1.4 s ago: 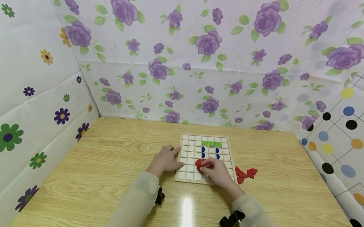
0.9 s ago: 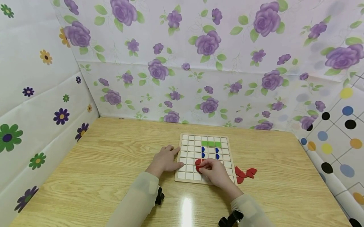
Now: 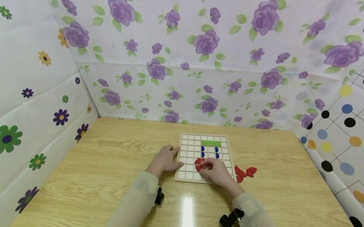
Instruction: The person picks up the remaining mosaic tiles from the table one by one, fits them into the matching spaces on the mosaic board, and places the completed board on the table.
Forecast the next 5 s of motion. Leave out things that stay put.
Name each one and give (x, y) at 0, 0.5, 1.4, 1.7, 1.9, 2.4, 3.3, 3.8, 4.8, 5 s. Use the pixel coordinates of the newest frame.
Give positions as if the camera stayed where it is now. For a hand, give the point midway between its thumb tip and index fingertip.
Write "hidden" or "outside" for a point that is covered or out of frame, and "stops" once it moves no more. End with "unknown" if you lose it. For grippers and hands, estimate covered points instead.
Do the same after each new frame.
right hand: (197, 167) (197, 166) (197, 167) (196, 167) (194, 166) (194, 166) (199, 165) (204, 165) (217, 164) (219, 163)

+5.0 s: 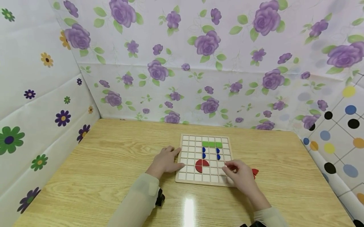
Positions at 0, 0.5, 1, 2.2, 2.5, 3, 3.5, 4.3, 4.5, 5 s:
right hand: (220, 165) (225, 163) (231, 161) (239, 165) (237, 167) (235, 168) (235, 169) (236, 167) (235, 164) (230, 164)

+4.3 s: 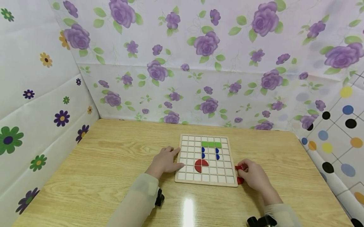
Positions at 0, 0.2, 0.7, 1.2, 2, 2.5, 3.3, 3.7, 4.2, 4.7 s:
red quarter-circle tile: (239, 168) (238, 166) (233, 169) (228, 168) (224, 167) (221, 167) (217, 169) (214, 168) (209, 168) (207, 169)
right hand: (235, 167) (234, 164) (230, 163) (226, 165) (222, 161) (218, 163) (213, 163) (211, 163) (208, 164) (206, 165)

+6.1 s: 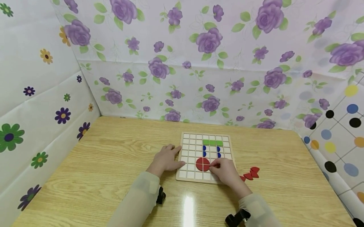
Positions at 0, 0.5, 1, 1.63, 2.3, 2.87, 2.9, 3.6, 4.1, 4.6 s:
right hand: (207, 167) (207, 165) (213, 162) (223, 159) (234, 158) (241, 160) (241, 161) (236, 175) (236, 178) (238, 174)

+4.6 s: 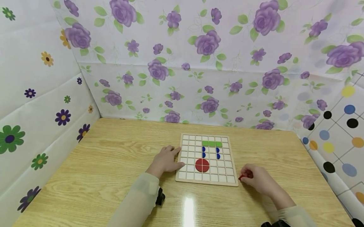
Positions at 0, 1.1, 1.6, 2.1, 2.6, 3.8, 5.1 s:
red quarter-circle tile: (241, 177) (238, 171) (235, 168) (231, 167) (229, 165) (220, 163) (215, 163)
right hand: (237, 175) (232, 170) (230, 165) (228, 163) (226, 162) (219, 160) (213, 159)

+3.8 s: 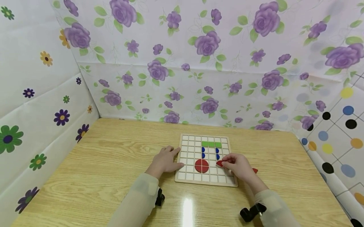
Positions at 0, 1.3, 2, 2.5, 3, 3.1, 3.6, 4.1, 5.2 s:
right hand: (219, 161) (212, 159) (210, 160) (210, 161) (210, 162) (210, 162) (214, 161) (222, 162) (236, 163)

